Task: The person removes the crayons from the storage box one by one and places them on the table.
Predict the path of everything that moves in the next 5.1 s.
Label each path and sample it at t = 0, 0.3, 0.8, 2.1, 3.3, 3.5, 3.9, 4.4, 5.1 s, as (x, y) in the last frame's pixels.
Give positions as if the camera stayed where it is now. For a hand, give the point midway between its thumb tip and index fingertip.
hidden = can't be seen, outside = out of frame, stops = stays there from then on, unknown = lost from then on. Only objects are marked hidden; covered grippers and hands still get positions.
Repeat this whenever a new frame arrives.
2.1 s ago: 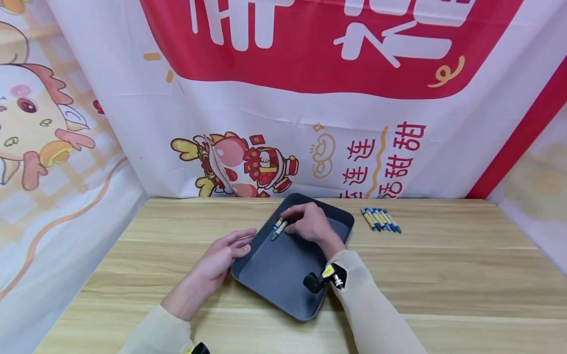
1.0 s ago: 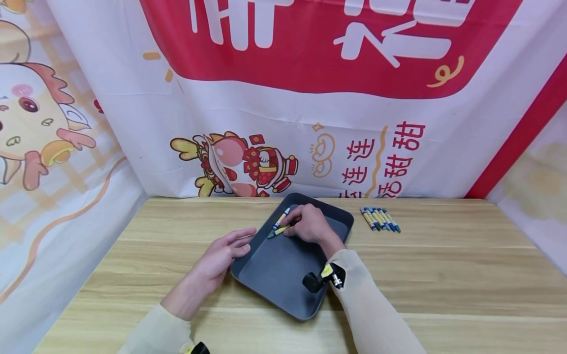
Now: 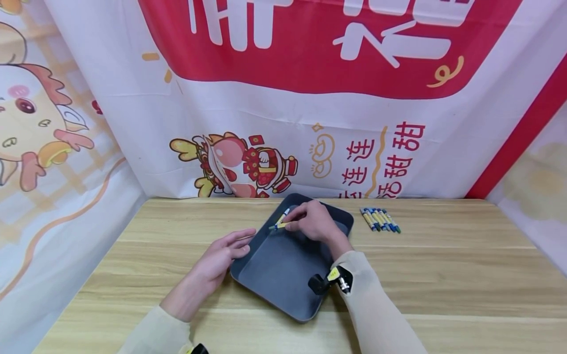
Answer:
green crayon with yellow wrapper: (281, 225) (286, 217) (303, 209) (362, 196) (390, 210) (391, 211) (393, 215) (393, 216) hidden
right hand: (281, 224) (287, 217) (303, 209) (361, 195) (389, 210) (391, 211) (390, 214) (390, 213) (371, 199)

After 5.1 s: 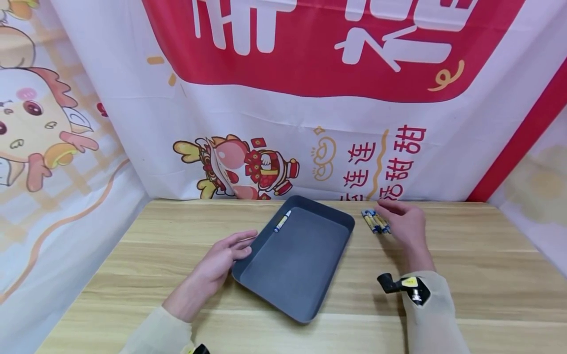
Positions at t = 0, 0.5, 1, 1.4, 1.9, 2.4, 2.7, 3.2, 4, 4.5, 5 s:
right hand: (373, 201) (351, 200) (328, 198) (307, 194) (286, 196) (284, 204) (284, 209) (282, 213) (280, 226) (281, 230) (285, 229)

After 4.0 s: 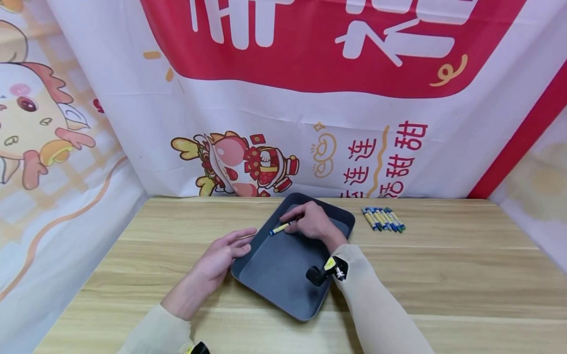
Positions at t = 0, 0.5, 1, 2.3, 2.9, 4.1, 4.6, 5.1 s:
blue crayon with yellow wrapper: (281, 228) (282, 230) (286, 228) (339, 198) (378, 198) (399, 215) (399, 216) hidden
right hand: (280, 224) (281, 228) (285, 227) (337, 199) (375, 198) (399, 212) (398, 214) unknown

